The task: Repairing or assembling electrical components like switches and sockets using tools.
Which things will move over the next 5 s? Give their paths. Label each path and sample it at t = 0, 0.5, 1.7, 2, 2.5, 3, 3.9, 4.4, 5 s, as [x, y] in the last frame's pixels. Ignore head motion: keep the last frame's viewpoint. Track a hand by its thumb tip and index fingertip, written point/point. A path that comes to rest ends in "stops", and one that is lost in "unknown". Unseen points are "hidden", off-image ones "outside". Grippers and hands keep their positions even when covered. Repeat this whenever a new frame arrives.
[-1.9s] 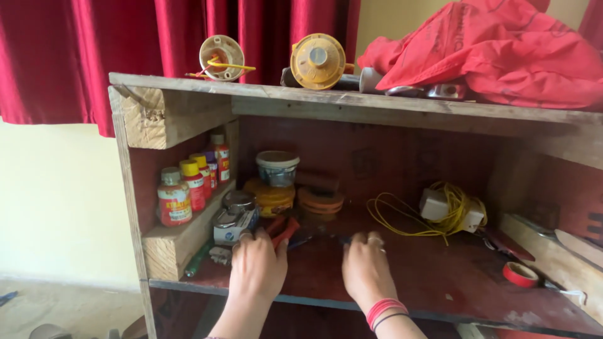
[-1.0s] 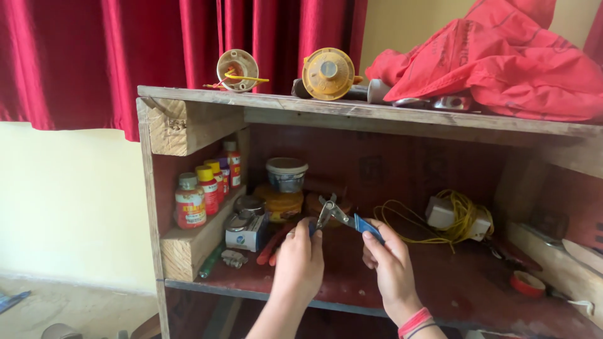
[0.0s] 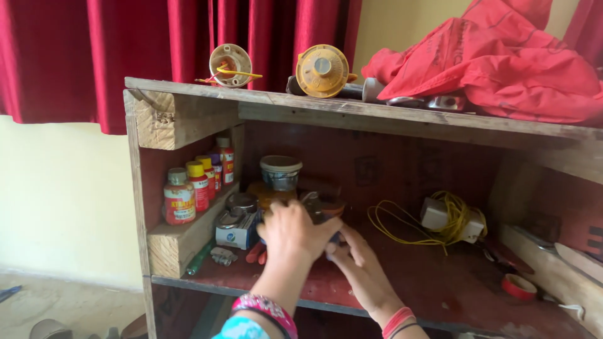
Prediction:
blue-handled wire stripper: [322, 218] [292, 241] hidden hidden hidden hidden hidden hidden [269, 223]
yellow gas regulator: [322, 71] [322, 71] [322, 71] [322, 71] [322, 71] [320, 65] [347, 60] [405, 42] [437, 256]
left hand: [337, 223]/[294, 213] [291, 231]/[247, 194] [398, 105]/[406, 81] [379, 55]/[384, 46] [353, 101]/[356, 103] [308, 84]/[296, 57] [317, 48]/[320, 61] [353, 8]/[368, 27] [391, 240]/[388, 238]
right hand: [330, 246]/[330, 224] [309, 257]/[317, 230] [386, 136]/[399, 119] [436, 82]/[422, 69] [420, 70]/[413, 64] [331, 85]/[326, 41] [330, 89]/[336, 45] [372, 111]/[403, 20] [409, 281]/[436, 222]

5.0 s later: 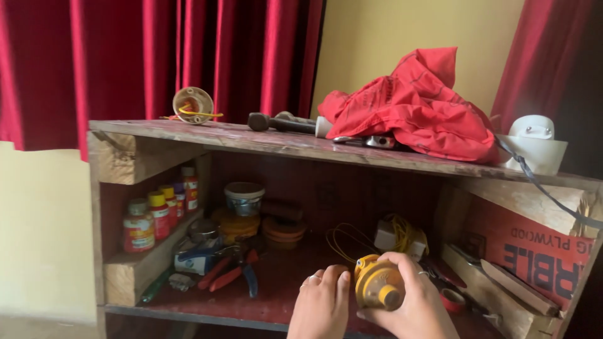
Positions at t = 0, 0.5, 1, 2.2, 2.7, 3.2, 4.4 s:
yellow gas regulator: [380, 284] [357, 231] [351, 229] [351, 227] [353, 226] [352, 226] [330, 182]
left hand: [343, 270]/[343, 267] [354, 263]/[340, 242] [351, 262]/[343, 239] [349, 263]/[338, 254] [349, 260]/[340, 252] [353, 261]/[346, 229] [316, 154]/[312, 145]
right hand: [358, 307]/[380, 253] [355, 244]/[361, 212] [355, 235]/[355, 213] [358, 234]/[349, 210] [356, 233]/[354, 205] [366, 241]/[361, 225] [370, 170]/[369, 165]

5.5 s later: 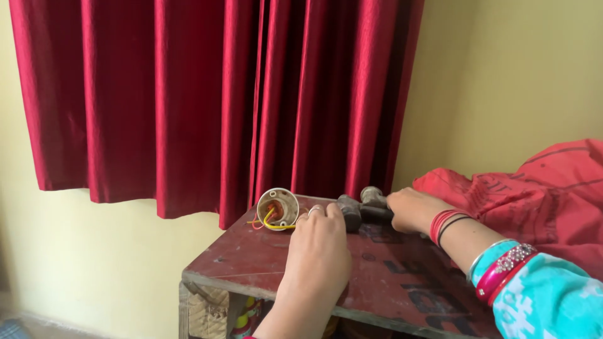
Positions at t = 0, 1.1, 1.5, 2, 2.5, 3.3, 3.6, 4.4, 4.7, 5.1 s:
ball-peen hammer with dark handle: [377, 215] [392, 232] [381, 240] [366, 231] [345, 274] hidden hidden outside outside outside
left hand: [329, 240]/[330, 223] [409, 273]/[350, 221] [370, 212]/[343, 216] [363, 217]/[323, 185] [354, 284]/[293, 211] unknown
right hand: [400, 219]/[392, 214] [397, 212]/[388, 200] [389, 250]/[361, 240] [361, 238]/[344, 240] [333, 275]/[331, 280] outside outside outside outside outside

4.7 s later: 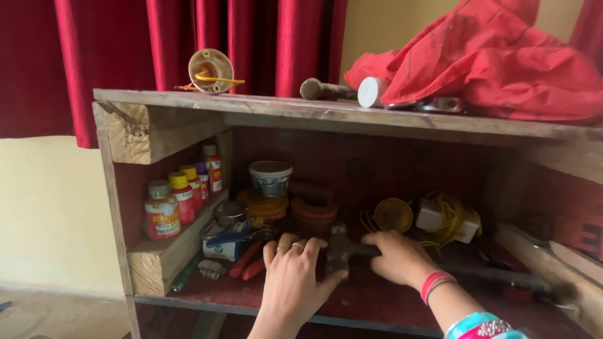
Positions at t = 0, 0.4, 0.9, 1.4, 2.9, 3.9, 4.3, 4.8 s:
ball-peen hammer with dark handle: [372, 253] [356, 238] [344, 235] [345, 234] [380, 227] [380, 245] [382, 248] [389, 256]
left hand: [344, 276]/[321, 244] [333, 254]/[312, 236] [320, 252]/[311, 246] [325, 252]/[317, 239] [329, 258]/[319, 245] stops
right hand: [379, 264]/[365, 249] [349, 253]/[348, 238] [338, 246]/[339, 231] [336, 245]/[335, 229] [381, 233]/[394, 225] [365, 240]/[382, 229] [366, 240]/[381, 230] [364, 250]/[385, 240]

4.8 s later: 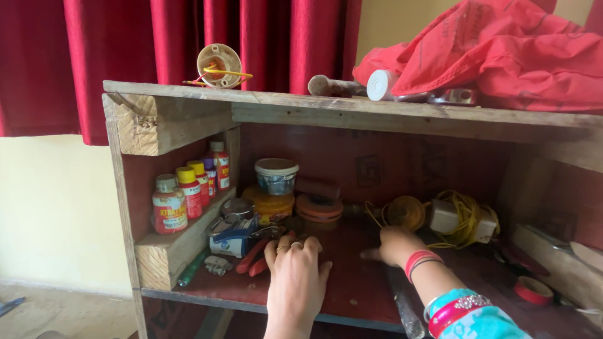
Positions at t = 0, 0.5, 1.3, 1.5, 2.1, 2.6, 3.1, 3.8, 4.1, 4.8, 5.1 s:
ball-peen hammer with dark handle: [391, 259] [397, 275] stops
hammer with grey pipe handle: [347, 89] [347, 89] [347, 89] [347, 89] [343, 94] [346, 91] [362, 83] [341, 93] [338, 91] [344, 91] [337, 90]
left hand: [327, 263]/[317, 249] [336, 260]/[335, 236] [343, 68]/[349, 54] [321, 86]/[326, 80] [327, 93]/[324, 84] [357, 83]/[321, 45] [360, 91]/[323, 66] [321, 91]/[280, 74] [319, 90]/[286, 80] [315, 88]/[285, 91] [311, 98]/[278, 90]
right hand: [365, 252]/[387, 243] [376, 230]/[385, 230] [402, 44]/[400, 45] [401, 46]/[393, 51] [348, 88]/[349, 89] [356, 90]/[342, 89] [373, 92]/[330, 92] [371, 91]/[339, 99] [366, 93]/[333, 98] [361, 85]/[353, 93] [362, 95]/[339, 99]

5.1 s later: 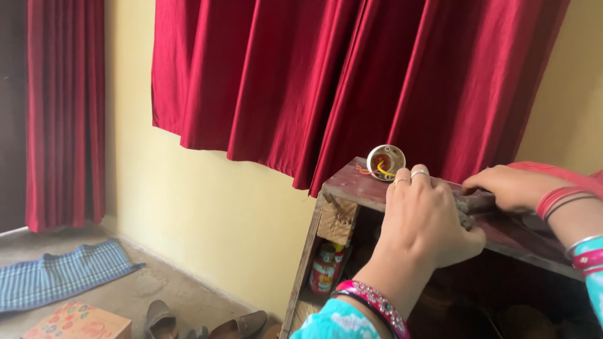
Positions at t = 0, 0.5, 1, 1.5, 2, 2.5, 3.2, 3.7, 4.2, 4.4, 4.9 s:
hammer with grey pipe handle: [482, 202] [484, 206] outside outside outside outside outside outside outside outside outside
left hand: [475, 233]/[434, 205] [453, 273]/[443, 223] outside outside outside outside outside outside outside outside outside
right hand: [500, 201]/[470, 194] [498, 196]/[480, 184] outside outside outside outside outside outside outside outside outside

